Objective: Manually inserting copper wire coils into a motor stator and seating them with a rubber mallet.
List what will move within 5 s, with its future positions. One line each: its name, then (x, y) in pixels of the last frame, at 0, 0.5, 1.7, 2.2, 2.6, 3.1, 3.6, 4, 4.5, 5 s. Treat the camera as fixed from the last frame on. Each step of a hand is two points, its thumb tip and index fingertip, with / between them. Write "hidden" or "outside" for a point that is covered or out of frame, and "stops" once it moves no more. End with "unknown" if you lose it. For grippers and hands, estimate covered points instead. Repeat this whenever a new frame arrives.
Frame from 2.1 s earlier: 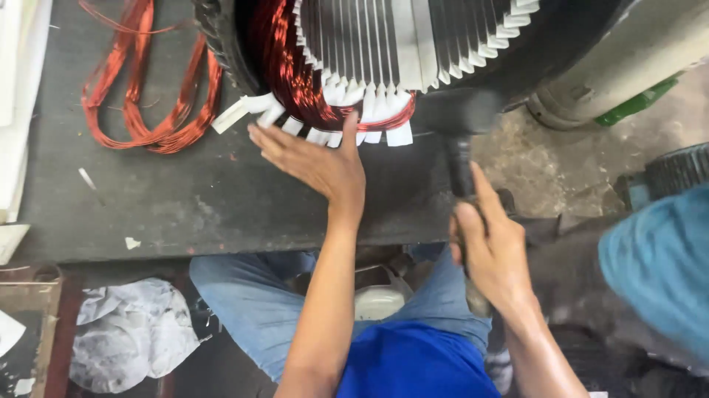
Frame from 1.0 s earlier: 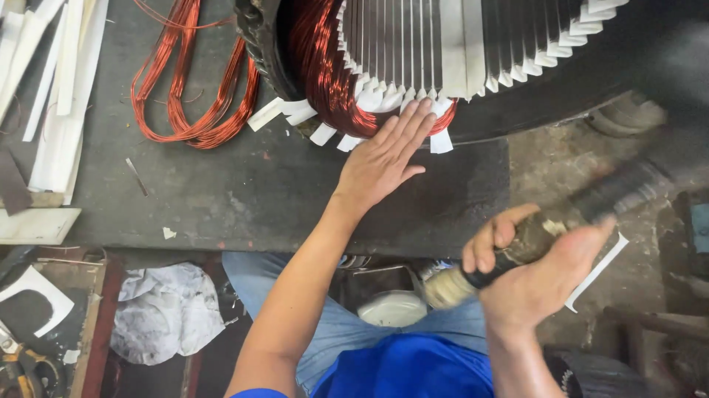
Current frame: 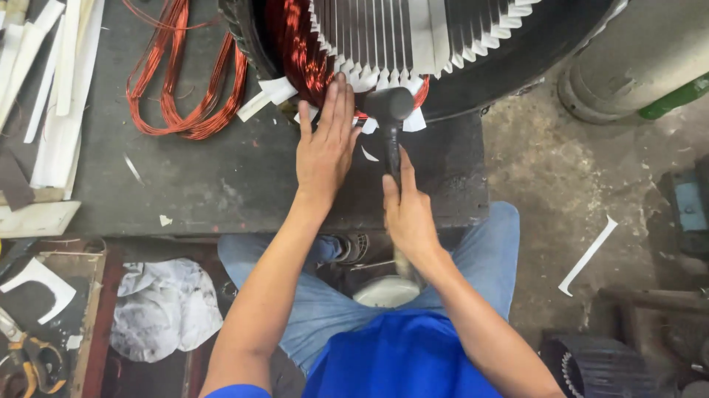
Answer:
black rubber mallet with taped handle: (394, 166) (451, 146) (462, 170) stops
left hand: (362, 123)/(353, 86) (400, 113)/(373, 65) (376, 123)/(374, 94) (371, 118)/(353, 76) (366, 119)/(350, 79) (364, 118)/(346, 84) (367, 117)/(346, 83) stops
right hand: (389, 179)/(398, 153) (453, 164)/(450, 125) (398, 129)/(395, 104) (401, 127)/(398, 110) (404, 129)/(400, 118) stops

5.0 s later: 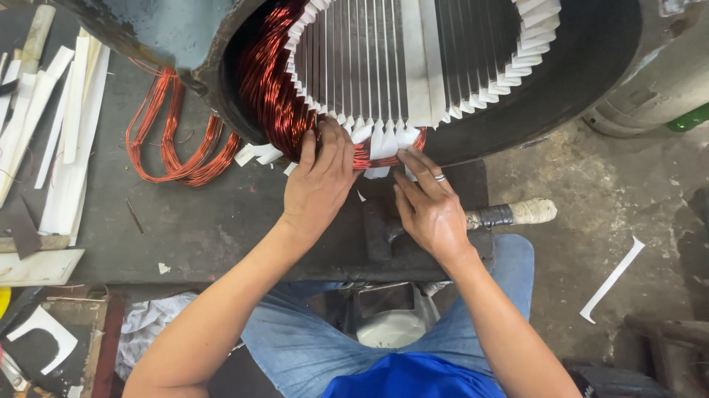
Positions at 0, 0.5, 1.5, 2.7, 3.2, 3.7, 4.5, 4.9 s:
left hand: (361, 164)/(336, 131) (384, 169)/(395, 139) (425, 154)/(411, 112) (361, 167)/(339, 131) (347, 160)/(337, 134) (356, 162)/(342, 131) (353, 175)/(353, 145) (352, 176)/(356, 146)

